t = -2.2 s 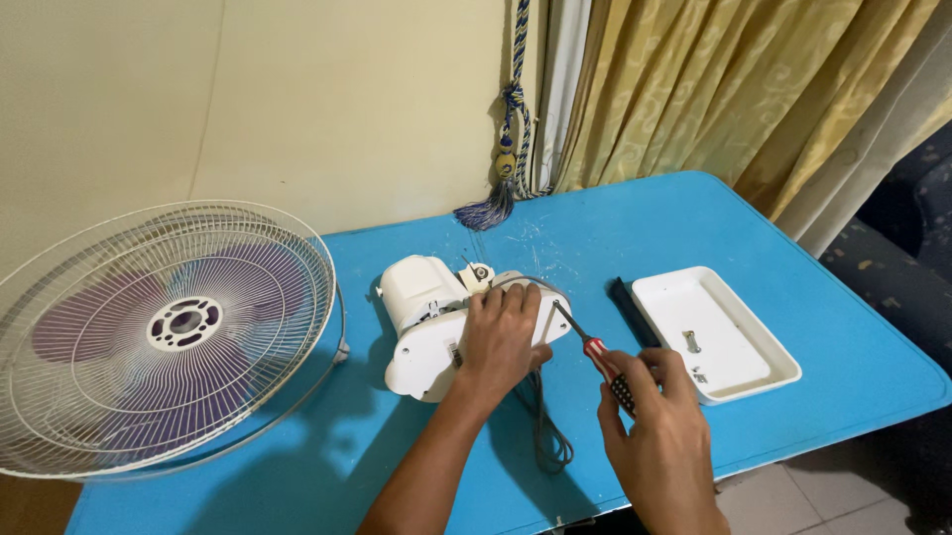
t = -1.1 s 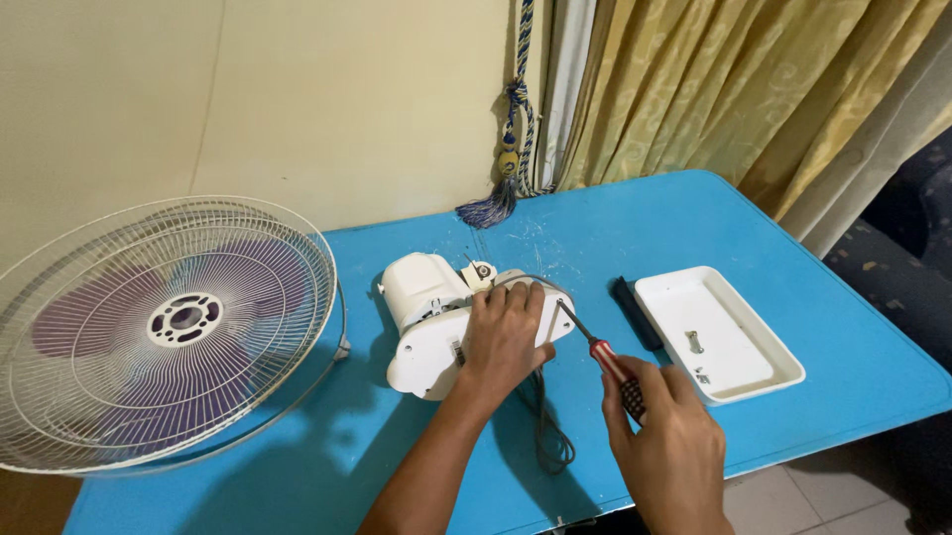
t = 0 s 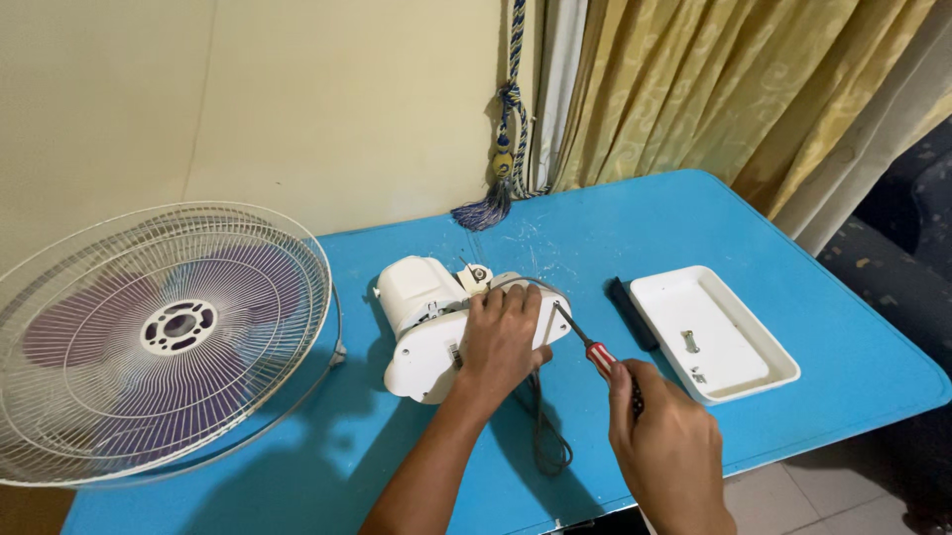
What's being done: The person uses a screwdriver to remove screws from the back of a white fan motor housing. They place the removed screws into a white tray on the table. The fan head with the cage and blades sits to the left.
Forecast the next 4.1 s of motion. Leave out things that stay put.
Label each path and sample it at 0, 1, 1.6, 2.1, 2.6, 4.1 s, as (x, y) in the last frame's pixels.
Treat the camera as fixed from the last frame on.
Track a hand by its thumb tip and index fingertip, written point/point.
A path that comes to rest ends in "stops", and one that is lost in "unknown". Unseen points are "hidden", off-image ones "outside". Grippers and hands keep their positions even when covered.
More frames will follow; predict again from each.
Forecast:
red-handled screwdriver: (598, 354) (601, 349) (612, 349) (619, 357) stops
left hand: (545, 354)/(529, 290) (543, 350)/(530, 290) (538, 345)/(530, 291) (541, 344)/(532, 289) (563, 352)/(538, 299) (558, 321)/(546, 317)
right hand: (616, 369)/(624, 372) (613, 388)/(629, 351) (622, 381)/(634, 357) (632, 390)/(645, 372) (650, 386)/(661, 371) (652, 384)/(662, 372)

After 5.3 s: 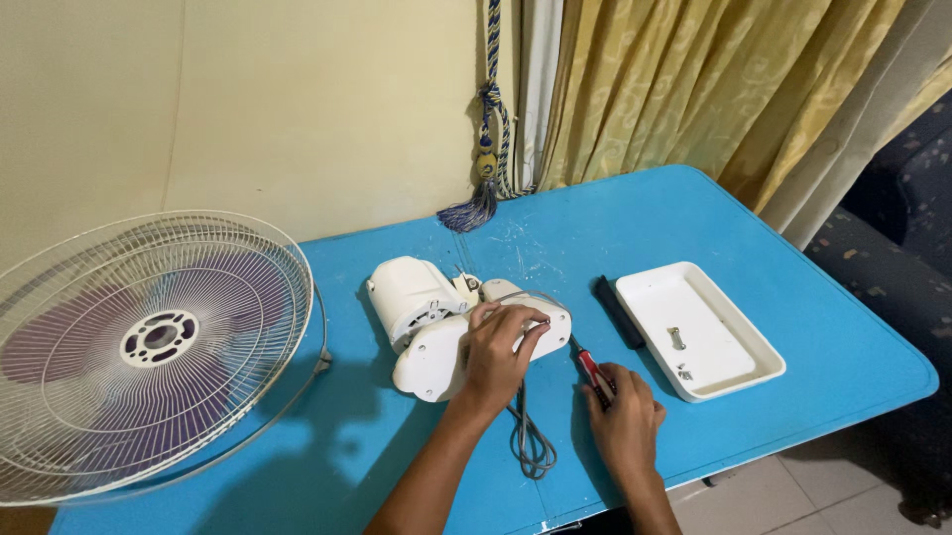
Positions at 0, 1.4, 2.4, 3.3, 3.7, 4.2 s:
red-handled screwdriver: (588, 363) (591, 359) (591, 359) (583, 355) (591, 360) (613, 386)
small metal screw: (546, 320) (674, 336) (679, 366) hidden hidden hidden
left hand: (544, 325)/(540, 320) (548, 338)/(546, 321) (551, 363)/(560, 308) (532, 350)/(554, 304) (534, 344)/(551, 301) (535, 347)/(534, 294)
right hand: (585, 391)/(603, 371) (678, 342)/(678, 336) (693, 363)/(690, 361) (569, 385)/(592, 355) (594, 374)/(600, 352) (623, 399)/(621, 382)

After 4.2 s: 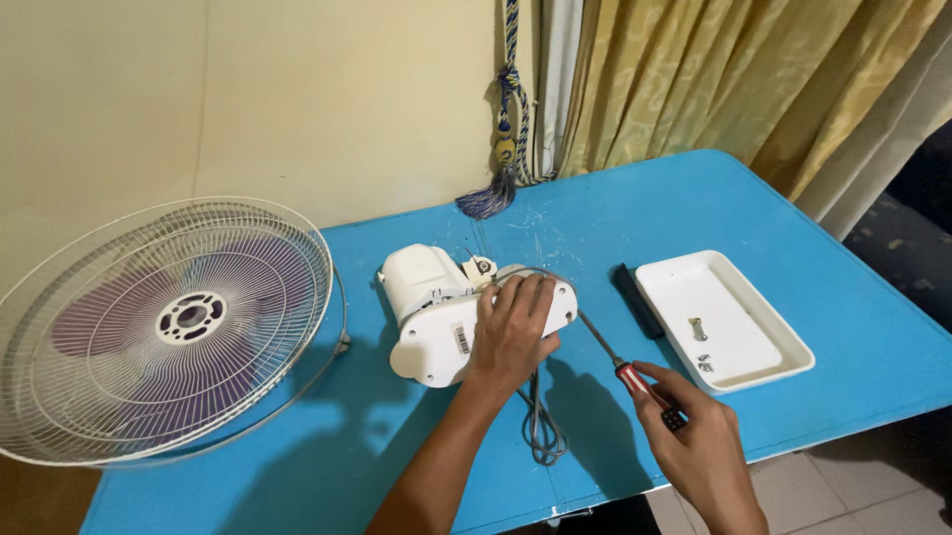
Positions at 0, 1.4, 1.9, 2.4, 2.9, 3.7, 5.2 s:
red-handled screwdriver: (626, 373) (606, 369) (602, 366) (604, 366) (604, 362) (601, 355) (609, 356)
right hand: (637, 386)/(636, 370) (611, 398)/(622, 376) (600, 369)/(613, 382) (604, 363)/(623, 395) (611, 364)/(627, 389) (604, 382)/(623, 357) (616, 372)/(638, 366)

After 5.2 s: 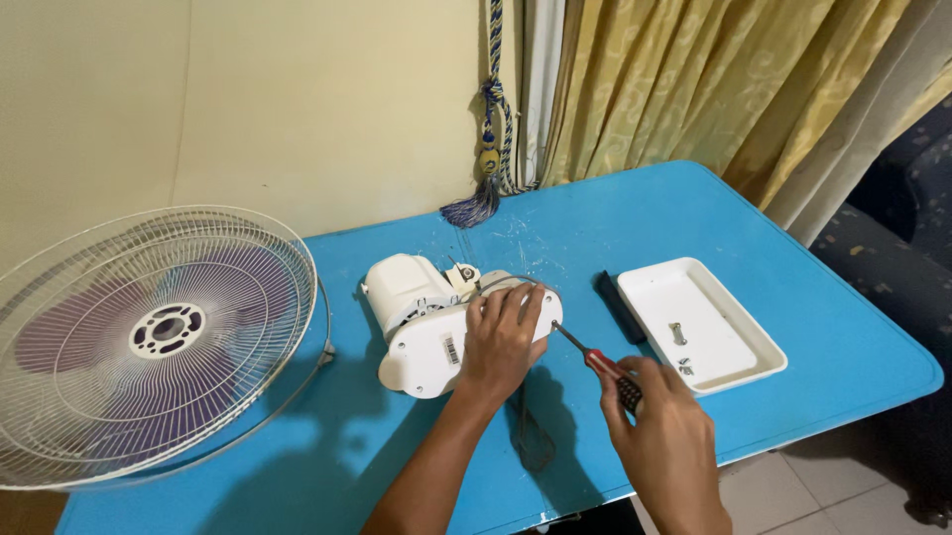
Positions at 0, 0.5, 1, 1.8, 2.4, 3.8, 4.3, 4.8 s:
red-handled screwdriver: (597, 361) (594, 361) (596, 363) (600, 357) (599, 360) (609, 366) (623, 369) (615, 365)
small metal screw: (555, 324) (553, 323) (554, 322) (555, 321) (555, 321) (554, 323) (571, 353) (586, 378)
right hand: (604, 377)/(624, 370) (601, 375)/(620, 371) (613, 377)/(626, 389) (612, 387)/(634, 349) (613, 396)/(632, 364) (624, 392)/(638, 371) (640, 392)/(654, 374) (625, 381)/(637, 370)

